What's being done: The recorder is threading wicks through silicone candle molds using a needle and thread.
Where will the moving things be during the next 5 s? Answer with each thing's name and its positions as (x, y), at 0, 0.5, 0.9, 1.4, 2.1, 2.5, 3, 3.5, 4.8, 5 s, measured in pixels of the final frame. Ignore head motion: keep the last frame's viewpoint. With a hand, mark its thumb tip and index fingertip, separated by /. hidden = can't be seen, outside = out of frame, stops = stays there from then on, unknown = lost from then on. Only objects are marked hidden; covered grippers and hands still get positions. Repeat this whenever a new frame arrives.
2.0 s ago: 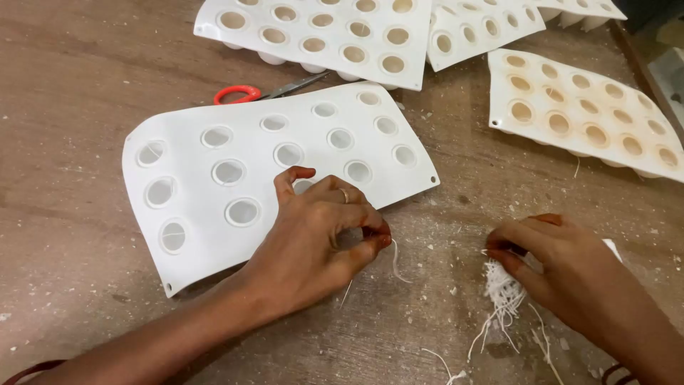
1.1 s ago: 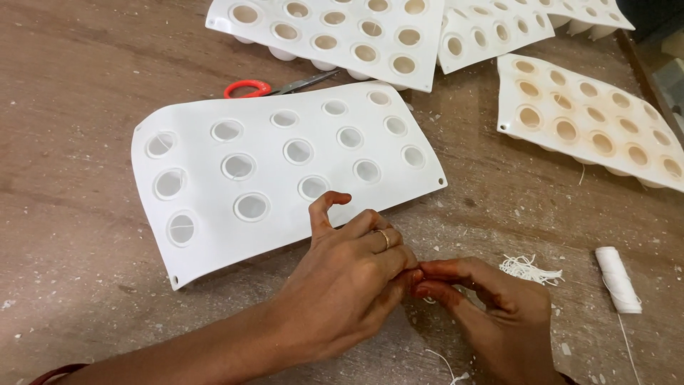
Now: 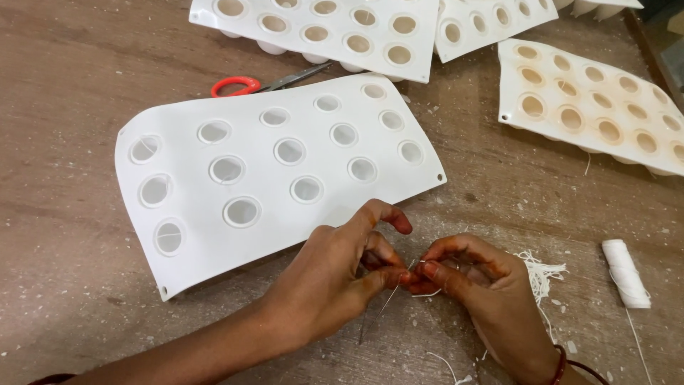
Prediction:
long metal needle: (397, 287) (398, 286) (398, 287) (398, 287) (397, 289) (398, 289) (398, 290) (394, 288) (415, 265) (414, 265)
left hand: (390, 274)/(402, 230) (395, 278)/(404, 231) (392, 276)/(406, 232) (394, 278)/(404, 233) (391, 276)/(403, 233) (392, 277)/(401, 235) (396, 278)/(402, 238) (395, 277)/(408, 261) (406, 277)/(410, 261) (409, 275)/(404, 253)
right hand: (432, 267)/(422, 260) (428, 270)/(418, 260) (427, 270)/(416, 260) (427, 273)/(417, 260) (427, 273)/(418, 261) (426, 272)/(418, 264) (425, 273)/(419, 269) (449, 260)/(428, 261) (438, 260)/(420, 258) (438, 260)/(421, 258)

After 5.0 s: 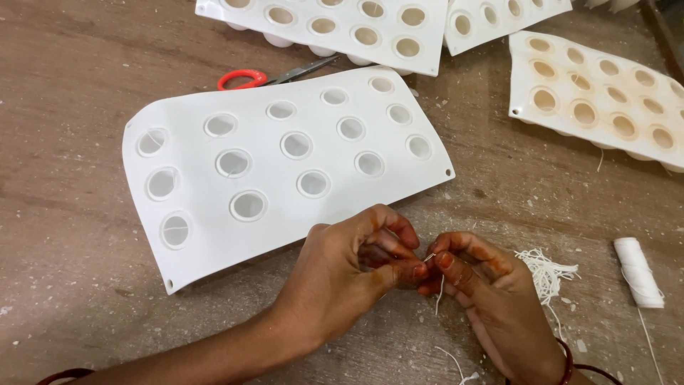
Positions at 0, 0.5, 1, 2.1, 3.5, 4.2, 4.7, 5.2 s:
white silicone candle mold: (292, 161) (292, 161) (292, 161) (292, 161) (380, 176) (378, 176) (379, 174) (387, 173)
long metal needle: (423, 262) (424, 264) (424, 264) (424, 269) (480, 275) (478, 276) (462, 269) (464, 261)
short white wick: (441, 284) (441, 287) (440, 287) (430, 298) (502, 297) (489, 293) (480, 291) (476, 285)
left hand: (418, 272)/(414, 250) (420, 271)/(411, 244) (419, 271)/(411, 246) (416, 277)/(412, 256) (372, 198)/(372, 184) (368, 201)/(371, 194) (376, 209)/(374, 196) (391, 235)/(379, 199)
right hand: (447, 258)/(430, 255) (446, 260)/(429, 258) (446, 262)/(428, 257) (458, 256)/(441, 244) (532, 281)/(505, 290) (515, 291)/(493, 287) (505, 298)/(494, 283) (508, 262)/(512, 272)

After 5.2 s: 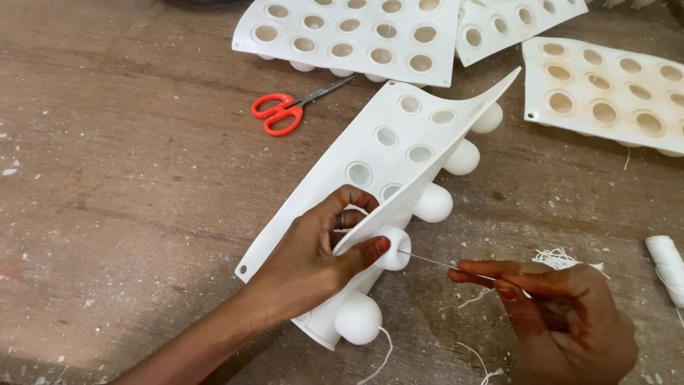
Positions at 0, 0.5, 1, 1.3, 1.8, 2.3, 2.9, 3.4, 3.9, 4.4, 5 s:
white silicone candle mold: (381, 192) (383, 194) (383, 196) (386, 199) (382, 211) (387, 213) (385, 213) (389, 222) (393, 224) (386, 223) (392, 222)
long metal needle: (465, 273) (455, 273) (428, 274) (414, 257) (402, 269) (395, 264) (395, 263) (398, 262) (449, 265) (496, 268) (538, 250)
short white wick: (478, 296) (458, 302) (438, 310) (450, 301) (455, 322) (454, 325) hidden hidden hidden hidden hidden
left hand: (388, 250)/(380, 215) (392, 252)/(383, 216) (396, 257)/(392, 212) (388, 238)/(395, 217) (382, 268)/(395, 227) (380, 274)/(386, 256) (381, 277)/(382, 258) (385, 265)/(380, 254) (424, 324)/(428, 297) (408, 324)/(423, 260) (393, 287)/(404, 289)
right hand: (508, 273)/(513, 284) (484, 278)/(493, 278) (454, 289)/(459, 291) (458, 288)/(456, 279) (447, 297)/(435, 274) (452, 296)/(436, 269) (452, 308)/(479, 293) (430, 343)/(428, 330) (416, 313)/(417, 281) (489, 272)/(482, 266) (543, 249)/(534, 243)

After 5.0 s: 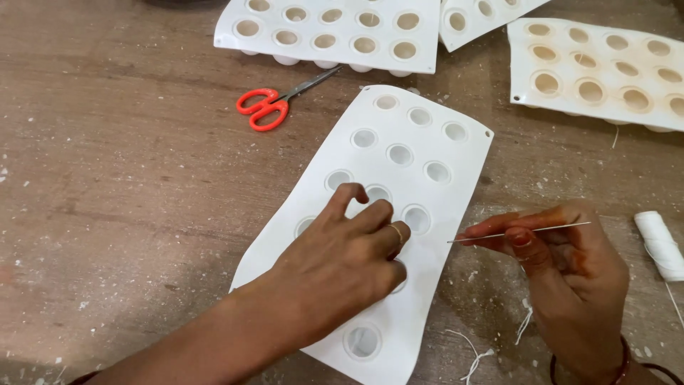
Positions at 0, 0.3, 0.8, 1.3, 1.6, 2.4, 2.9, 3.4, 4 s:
white silicone candle mold: (374, 209) (374, 209) (374, 209) (367, 220) (319, 175) (347, 190) stops
long metal needle: (519, 232) (528, 229) (519, 224) (545, 207) (550, 208) (511, 228) (441, 232) (369, 255) (441, 258)
bunch of cut white wicks: (545, 257) (545, 257) (545, 257) (545, 257) (545, 257) (545, 257) (545, 257) (531, 263) (468, 286)
left hand: (377, 275)/(389, 277) (368, 272)/(360, 281) (381, 268)/(385, 249) (324, 207)/(309, 178) (255, 84)/(272, 47) (422, 259)/(435, 237) (419, 232)/(416, 220) (385, 222)/(387, 208) (445, 303)/(446, 270)
right hand: (524, 230)/(516, 225) (526, 229)/(518, 223) (520, 226)/(511, 222) (537, 208)/(532, 203) (544, 209)/(539, 201) (535, 225)/(515, 223) (498, 237)/(486, 270) (532, 272)/(533, 256) (473, 303)/(471, 267)

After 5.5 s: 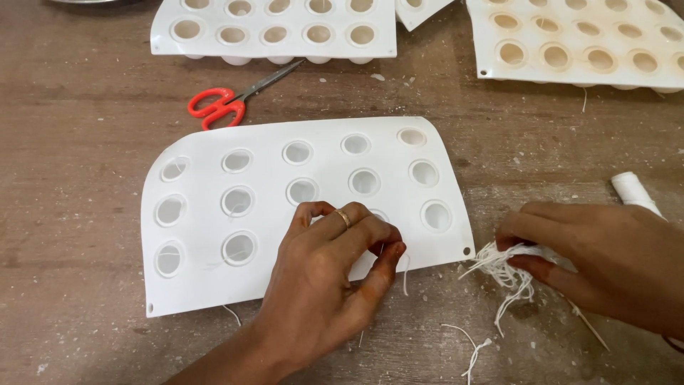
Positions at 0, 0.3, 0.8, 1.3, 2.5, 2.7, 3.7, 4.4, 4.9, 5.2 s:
long metal needle: (372, 291) (379, 292) (399, 289) (403, 254) hidden hidden (398, 259) (411, 269) (411, 258) (413, 255)
bunch of cut white wicks: (504, 265) (495, 263) (466, 274) (479, 269) (533, 215) stops
short white wick: (406, 274) (409, 278) (391, 287) hidden hidden hidden (380, 307) stops
short white wick: hidden hidden (433, 273) (435, 268) (435, 293) (440, 289) (438, 275) (439, 280) (450, 275) (448, 277)
left hand: (391, 253)/(391, 250) (395, 269)/(398, 256) (427, 305)/(411, 266) (406, 287)/(406, 277) (393, 282)/(404, 260) (397, 279)/(407, 260) (406, 275)/(385, 233) (414, 287)/(403, 265) (397, 266)/(406, 257) (393, 271)/(404, 256)
right hand: (510, 276)/(503, 249) (504, 271)/(499, 241) (489, 285)/(474, 260) (493, 282)/(478, 255) (427, 277)/(430, 250) (430, 275)/(432, 251) (444, 256)/(430, 240) (431, 265)/(420, 261) (448, 241)/(430, 235) (444, 247)/(430, 240)

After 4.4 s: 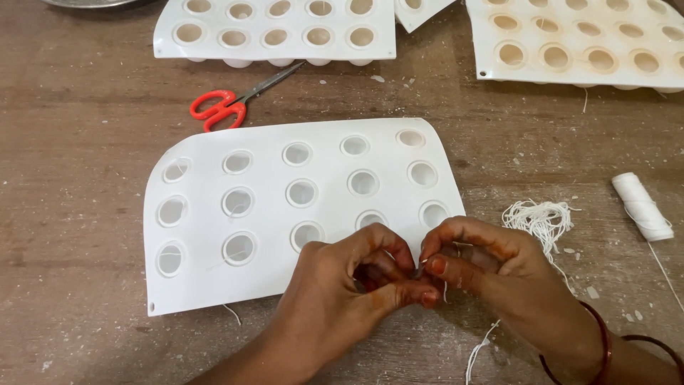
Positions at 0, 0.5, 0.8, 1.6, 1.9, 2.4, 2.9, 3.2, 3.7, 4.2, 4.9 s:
long metal needle: (417, 273) (416, 262) (418, 259) (423, 261) (422, 260) (422, 261) (422, 261) stops
short white wick: (445, 284) (455, 279) (453, 281) (453, 282) (452, 281) (451, 282) (457, 286) (481, 282) (463, 280) stops
left hand: (420, 290)/(409, 269) (402, 270)/(411, 261) (399, 275)/(409, 260) (393, 279)/(412, 257) (393, 278)/(409, 256) (395, 281)/(409, 259) (394, 280)/(408, 263) (395, 281)/(408, 263) (395, 274)/(407, 258) (388, 277)/(407, 254) (393, 278)/(406, 254)
right hand: (436, 269)/(425, 265) (453, 245)/(435, 240) (449, 251)/(434, 244) (451, 254)/(437, 250) (450, 256)/(435, 251) (450, 256)/(435, 252) (482, 247)/(472, 263) (477, 231)/(474, 261) (453, 251)/(430, 236) (449, 250)/(429, 248) (451, 251)/(429, 247)

